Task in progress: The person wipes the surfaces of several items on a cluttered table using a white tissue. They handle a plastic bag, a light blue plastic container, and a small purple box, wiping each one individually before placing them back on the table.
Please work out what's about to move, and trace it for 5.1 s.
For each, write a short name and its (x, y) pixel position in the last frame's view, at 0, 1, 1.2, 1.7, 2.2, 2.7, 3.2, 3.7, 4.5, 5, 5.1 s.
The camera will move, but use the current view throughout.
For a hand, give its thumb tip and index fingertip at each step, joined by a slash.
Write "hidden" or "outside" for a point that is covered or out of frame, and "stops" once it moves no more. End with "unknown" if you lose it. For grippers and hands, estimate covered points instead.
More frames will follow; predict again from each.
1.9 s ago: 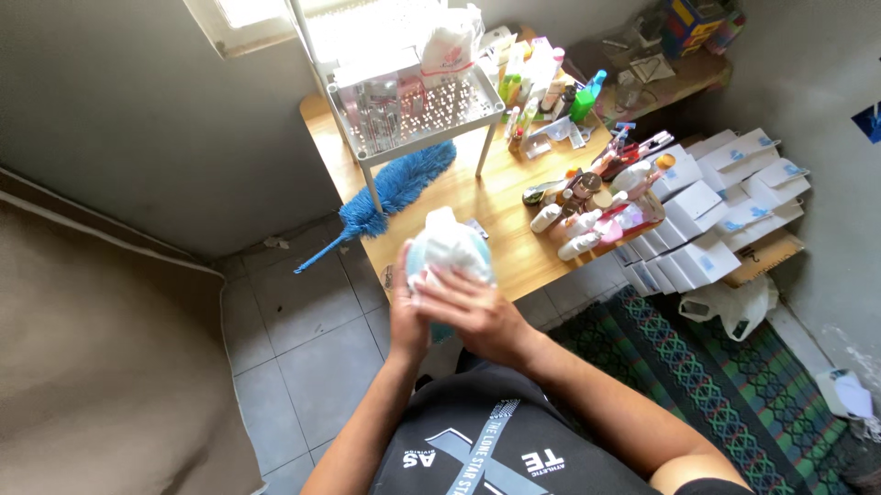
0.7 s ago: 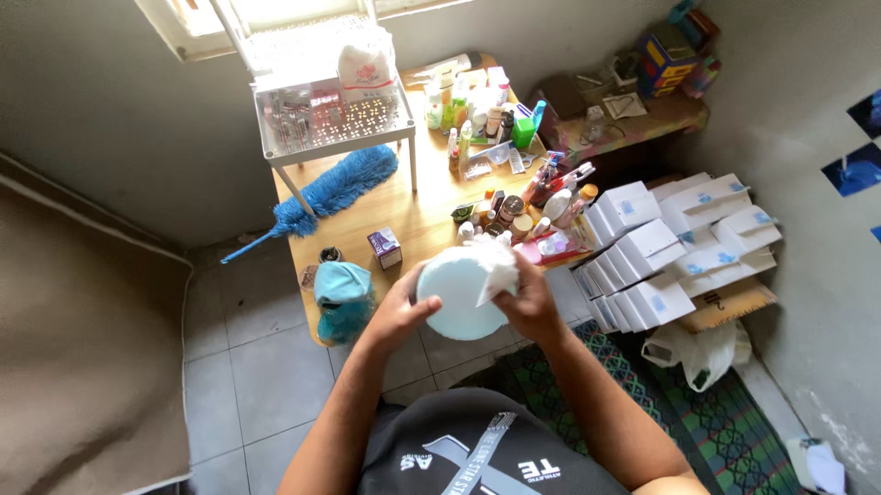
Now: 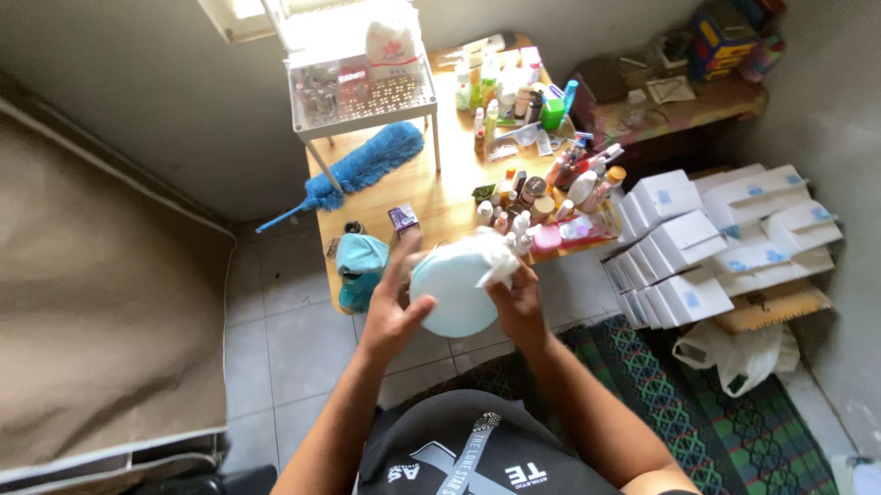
round light blue plastic container: (456, 292) (326, 317) (313, 305) (310, 316) (347, 310) (320, 319) (306, 302) (300, 300) (279, 315) (277, 314) (283, 327)
white tissue: (493, 257) (349, 279) (360, 281) (339, 278) (382, 280) (369, 293) (315, 303) (311, 301) (297, 314) (308, 320) (314, 303)
left hand: (435, 301)/(416, 236) (295, 323)/(326, 279) (271, 314)/(303, 277) (284, 324)/(292, 251) (306, 332)/(311, 275) (263, 348)/(305, 279) (280, 305)/(299, 271) (263, 312)/(285, 267) (228, 333)/(273, 273) (223, 335)/(269, 277) (227, 343)/(279, 283)
right hand: (488, 276)/(483, 253) (352, 296)/(357, 268) (351, 300)/(358, 287) (335, 305)/(352, 272) (361, 316)/(378, 281) (345, 336)/(372, 297) (329, 337)/(331, 309) (300, 351)/(300, 316) (282, 381)/(286, 333) (286, 376)/(298, 332) (296, 358)/(315, 312)

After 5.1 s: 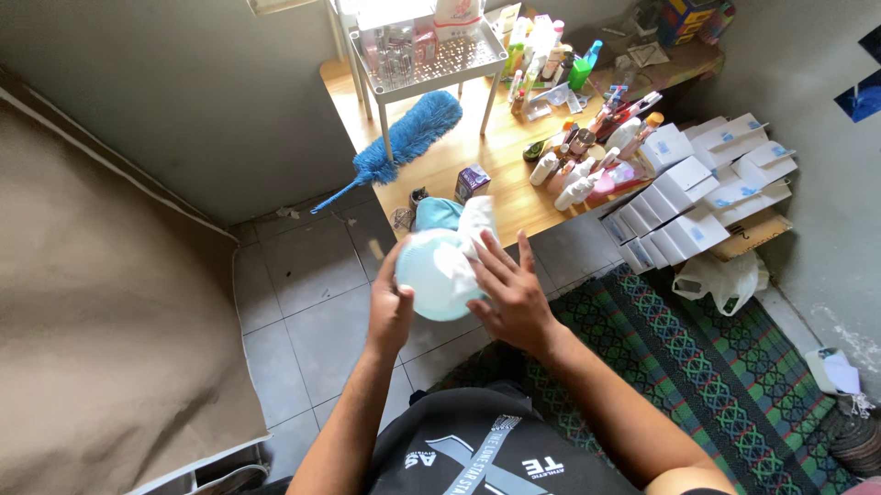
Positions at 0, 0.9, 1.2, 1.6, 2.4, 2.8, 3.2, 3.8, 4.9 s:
round light blue plastic container: (439, 275) (453, 292) (435, 265) (478, 242) (526, 211) (578, 231) (567, 221) (553, 221) (469, 238)
white tissue: (468, 247) (462, 240) (459, 221) (507, 197) (568, 202) (601, 178) (604, 195) (584, 195) (488, 207)
left hand: (406, 291)/(412, 239) (454, 310)/(446, 261) (428, 275)/(404, 226) (466, 257)/(437, 223) (518, 224)/(496, 207) (562, 239)/(538, 217) (559, 228)/(536, 210) (550, 226)/(516, 208) (460, 244)/(445, 207)
right hand: (462, 301)/(465, 258) (474, 272)/(468, 238) (478, 253)/(471, 232) (525, 236)/(507, 204) (582, 256)/(578, 200) (618, 228)/(614, 177) (618, 255)/(617, 203) (586, 237)/(579, 197) (494, 251)/(498, 211)

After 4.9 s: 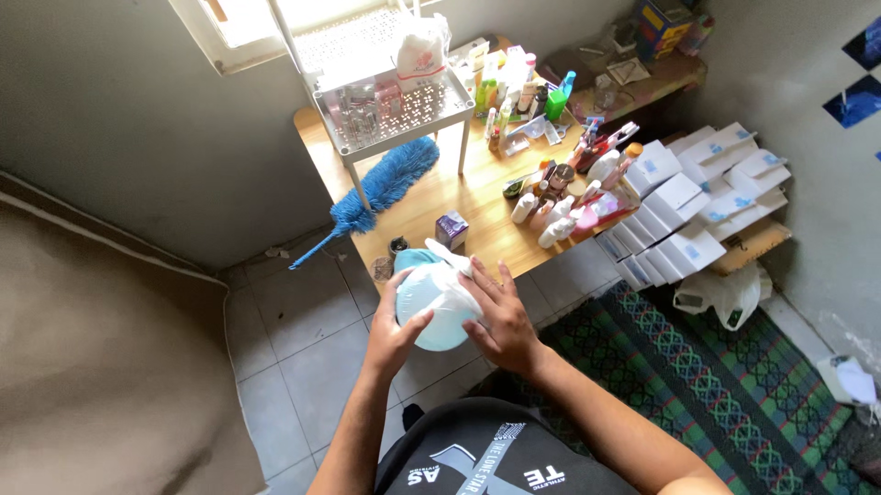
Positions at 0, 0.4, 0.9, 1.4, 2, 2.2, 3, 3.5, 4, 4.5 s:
round light blue plastic container: (438, 307) (397, 297) (378, 294) (402, 320) (414, 283) (432, 278) (480, 234) (472, 254) (410, 263) (404, 307)
white tissue: (453, 275) (421, 289) (386, 297) (408, 278) (439, 255) (453, 255) (506, 229) (485, 236) (474, 222) (428, 272)
left hand: (429, 314)/(413, 273) (380, 303)/(369, 273) (353, 296)/(353, 274) (370, 307)/(382, 279) (391, 295)/(392, 257) (415, 290)/(410, 253) (477, 250)/(436, 220) (469, 267)/(435, 240) (403, 290)/(358, 235) (393, 311)/(365, 247)
right hand: (462, 323)/(465, 277) (426, 342)/(435, 297) (392, 367)/(403, 314) (424, 308)/(428, 269) (437, 314)/(449, 271) (458, 303)/(468, 252) (513, 272)/(507, 226) (496, 280)/(485, 236) (494, 249)/(485, 226) (447, 281)/(427, 272)

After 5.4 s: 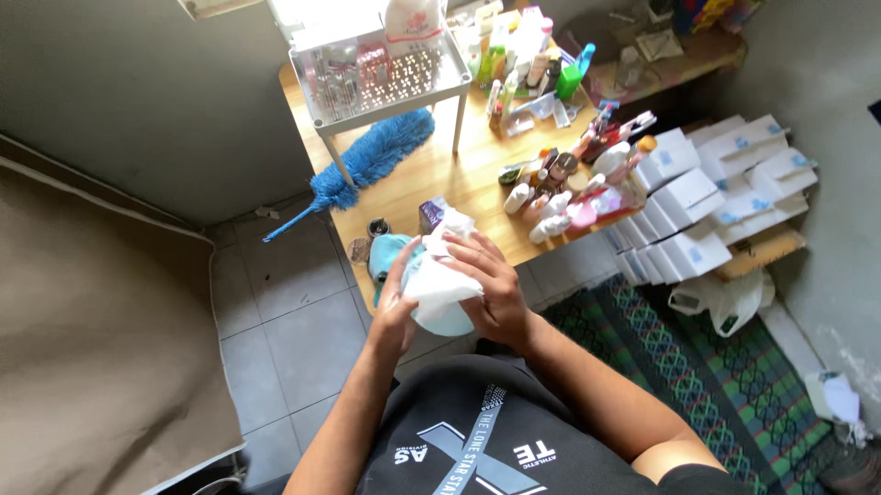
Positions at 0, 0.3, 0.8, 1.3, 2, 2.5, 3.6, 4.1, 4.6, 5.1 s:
round light blue plastic container: (443, 294) (421, 270) (428, 276) (392, 250) (349, 287) (354, 282) (347, 282) (362, 287) (368, 288) (411, 274)
white tissue: (442, 268) (462, 268) (447, 260) (422, 248) (375, 275) (364, 257) (390, 237) (380, 260) (375, 263) (411, 266)
left hand: (420, 293)/(414, 238) (409, 272)/(370, 231) (430, 280)/(396, 241) (377, 269)/(353, 230) (343, 289)/(312, 242) (354, 306)/(292, 249) (332, 290)/(307, 256) (342, 286)/(325, 253) (337, 287)/(329, 259) (375, 274)/(375, 247)
right hand: (459, 283)/(446, 256) (482, 286)/(462, 257) (471, 278)/(446, 254) (434, 289)/(433, 241) (384, 322)/(393, 261) (369, 320)/(368, 267) (395, 305)/(385, 257) (391, 320)/(383, 268) (396, 321)/(379, 280) (446, 308)/(416, 290)

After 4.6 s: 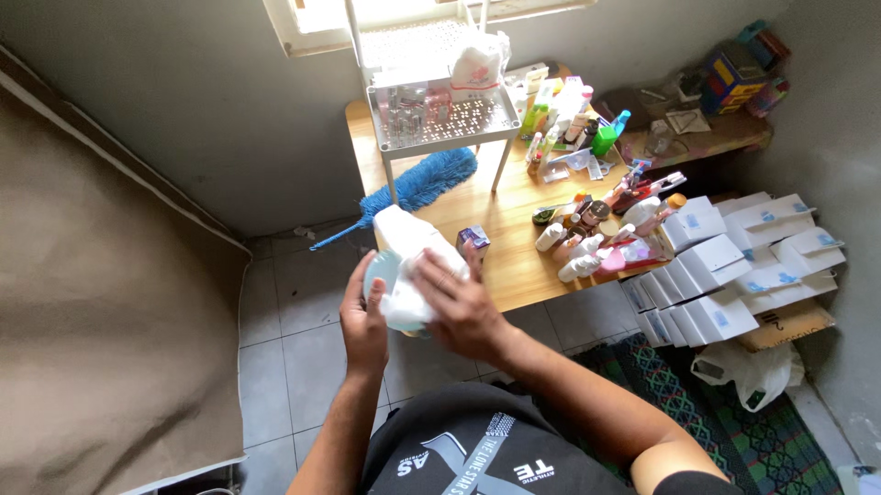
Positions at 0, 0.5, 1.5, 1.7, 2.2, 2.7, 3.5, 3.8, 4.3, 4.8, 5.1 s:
round light blue plastic container: (405, 286) (444, 279) (529, 275) (515, 248) (501, 229) (393, 238) (422, 253) (450, 261) (484, 244) (471, 245) (494, 249)
white tissue: (414, 264) (446, 270) (525, 246) (547, 260) (538, 240) (495, 260) (451, 267) (464, 253) (534, 213) (520, 255) (513, 244)
left hand: (379, 279)/(374, 256) (414, 272)/(416, 251) (532, 278)/(511, 236) (497, 256)/(473, 220) (489, 265)/(459, 215) (367, 253)/(359, 198) (400, 257)/(423, 212) (434, 256)/(456, 219) (471, 244)/(470, 206) (461, 246)/(444, 217) (493, 250)/(468, 219)
right hand: (426, 319)/(416, 279) (472, 314)/(447, 292) (560, 253)/(539, 231) (553, 267)/(530, 268) (506, 266)/(546, 227) (522, 270)/(504, 267) (448, 299)/(443, 266) (464, 261)/(456, 220) (549, 222)/(546, 189) (533, 257)/(516, 236) (531, 263)/(516, 231)

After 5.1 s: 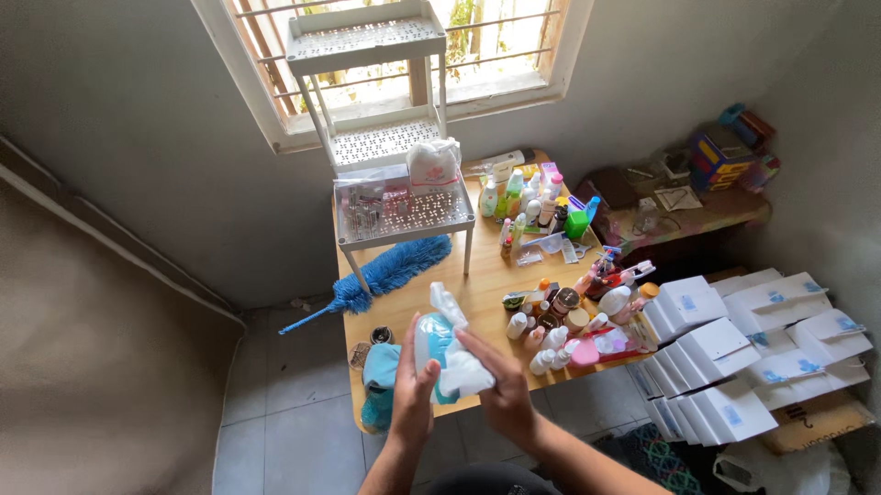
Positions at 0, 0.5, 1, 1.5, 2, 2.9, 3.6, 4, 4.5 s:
round light blue plastic container: (439, 356) (405, 353) (361, 337) (373, 356) (391, 363) (400, 358) (431, 361) (378, 346) (352, 348)
white tissue: (460, 351) (461, 339) (420, 369) (431, 356) (455, 358) (430, 379) (436, 364) (415, 352) (368, 353)
left hand: (430, 364)/(420, 319) (389, 354)/(392, 313) (378, 362)/(337, 298) (341, 353)/(371, 327) (361, 360)/(373, 321) (358, 349)/(383, 329) (407, 345)/(429, 327) (340, 326)/(365, 307) (328, 337)/(344, 309)
right hand: (479, 372)/(462, 337) (476, 349)/(468, 327) (418, 375)/(415, 356) (406, 372)/(405, 345) (451, 382)/(450, 354) (434, 412)/(414, 369) (431, 390)/(430, 356) (409, 358)/(413, 331) (369, 376)/(366, 344)

